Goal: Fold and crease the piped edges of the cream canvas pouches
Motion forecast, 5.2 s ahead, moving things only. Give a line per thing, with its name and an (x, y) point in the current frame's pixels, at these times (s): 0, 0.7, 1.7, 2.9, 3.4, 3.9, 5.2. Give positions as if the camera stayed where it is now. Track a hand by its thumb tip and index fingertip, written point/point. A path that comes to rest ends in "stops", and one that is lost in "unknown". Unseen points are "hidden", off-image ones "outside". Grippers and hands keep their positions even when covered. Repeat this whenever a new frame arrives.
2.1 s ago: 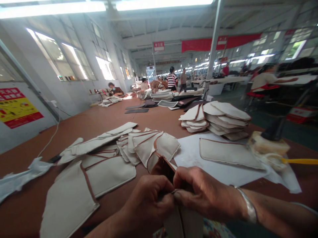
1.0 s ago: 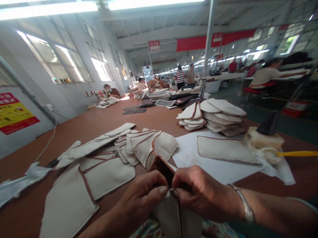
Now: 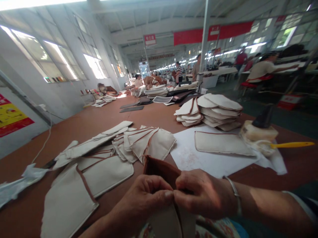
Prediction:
cream canvas pouch with brown piping: (171, 217) (178, 218) (178, 218) (176, 194) (175, 208) (180, 204) (182, 209)
left hand: (176, 194)/(172, 201) (175, 200)/(167, 210) (170, 199)/(172, 204) (153, 187)/(155, 184) (171, 207)/(169, 195) (176, 192)/(173, 190) (181, 189)/(175, 194)
right hand: (183, 206)/(177, 204) (181, 204)/(182, 206) (179, 205)/(180, 202) (175, 175)/(173, 173) (175, 192)/(178, 185) (179, 186)/(182, 183) (184, 188)/(185, 187)

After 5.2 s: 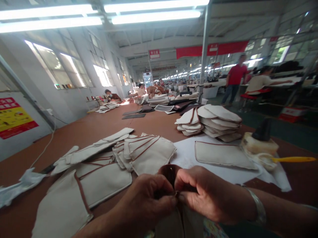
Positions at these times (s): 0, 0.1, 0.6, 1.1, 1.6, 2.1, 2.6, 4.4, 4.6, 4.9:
cream canvas pouch with brown piping: (179, 221) (179, 222) (180, 231) (187, 231) (188, 232) (187, 229) (189, 228) (186, 179) (175, 167) (177, 167)
left hand: (178, 200)/(173, 206) (175, 201)/(173, 208) (174, 209)/(175, 213) (177, 216)/(171, 218) (178, 213)/(172, 219) (168, 217)/(165, 207) (166, 202)/(172, 207) (185, 134)/(183, 146) (174, 119)/(175, 132) (131, 134)/(132, 135)
right hand: (182, 199)/(183, 198) (181, 199)/(184, 198) (187, 211)/(182, 211) (194, 189)/(195, 205) (188, 207)/(192, 211) (185, 208)/(184, 211) (180, 204)/(177, 209) (196, 147)/(183, 132) (184, 149)/(181, 147) (180, 139)/(179, 137)

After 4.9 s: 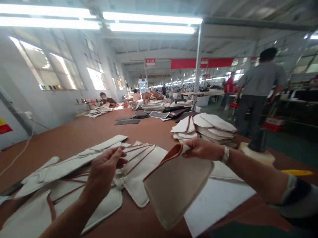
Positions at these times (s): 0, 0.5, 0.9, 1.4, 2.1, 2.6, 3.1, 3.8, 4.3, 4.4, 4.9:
cream canvas pouch with brown piping: (176, 184) (182, 127) stops
cream canvas pouch with brown piping: (143, 173) (143, 173) (153, 169) (172, 197) outside outside outside outside outside outside outside
left hand: (124, 148)/(126, 149) (143, 158)/(141, 156) (155, 153)/(153, 152) (147, 202)/(148, 193) outside/(157, 219) outside outside outside outside outside outside
right hand: (183, 155)/(181, 152) (178, 137)/(178, 137) (177, 152)/(176, 152) (176, 174)/(166, 166) (173, 221)/(169, 224) outside outside outside outside outside outside

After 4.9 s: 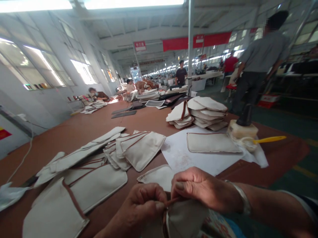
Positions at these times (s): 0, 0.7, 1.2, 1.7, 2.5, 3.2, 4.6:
cream canvas pouch with brown piping: (178, 219) (182, 220) (174, 219) (173, 219) (180, 216) stops
left hand: (167, 204)/(162, 210) (176, 208)/(166, 215) (177, 195)/(167, 202) (166, 201)/(170, 206) (166, 199)/(170, 204) (169, 198)/(173, 192) (165, 195)/(174, 194)
right hand: (174, 189)/(177, 201) (186, 198)/(179, 206) (182, 194)/(174, 197) (183, 201)/(180, 203) (174, 194)/(174, 200) (177, 189)/(176, 195) (179, 193)/(178, 197)

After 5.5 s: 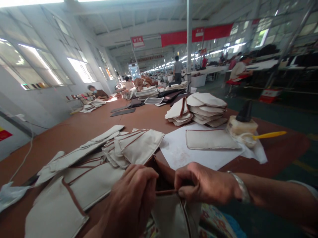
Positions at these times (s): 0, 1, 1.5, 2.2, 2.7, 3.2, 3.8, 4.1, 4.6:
cream canvas pouch with brown piping: (175, 214) hidden hidden (163, 197) (166, 199) (169, 203) (173, 211) (170, 215) (165, 201)
right hand: (185, 195)/(179, 197) (177, 151)/(166, 141) (157, 166)/(157, 164) (165, 180)/(167, 177) (164, 178)/(167, 177) (168, 182)/(165, 185) (167, 176)/(174, 190) (169, 195)/(175, 197) (170, 168)/(167, 168)

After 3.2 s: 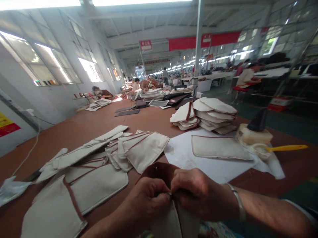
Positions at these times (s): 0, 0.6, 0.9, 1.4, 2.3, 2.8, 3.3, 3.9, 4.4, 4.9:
cream canvas pouch with brown piping: (174, 217) (178, 226) (175, 232) (170, 213) (182, 109) stops
cream canvas pouch with brown piping: (147, 151) (147, 151) (147, 151) (147, 151) (152, 153) (159, 176) (177, 176) (198, 191) (180, 215) (188, 215)
cream canvas pouch with brown piping: hidden hidden hidden hidden hidden (139, 146) (147, 176) (150, 159) stops
left hand: (170, 199)/(169, 207) (179, 205)/(171, 217) (183, 210)/(172, 221) (172, 186)/(165, 198) (144, 140)/(142, 138) (158, 153)/(157, 159) (145, 168)/(146, 163) (172, 185)/(175, 178) (176, 194)/(181, 201) (183, 202)/(184, 202)
right hand: (180, 197)/(176, 201) (182, 192)/(188, 209) (184, 216)/(190, 217) (183, 181)/(178, 179) (178, 134)/(178, 135) (159, 159)/(149, 146) (176, 153)/(177, 157) (193, 153)/(191, 154) (185, 193)/(176, 181) (196, 195)/(199, 195)

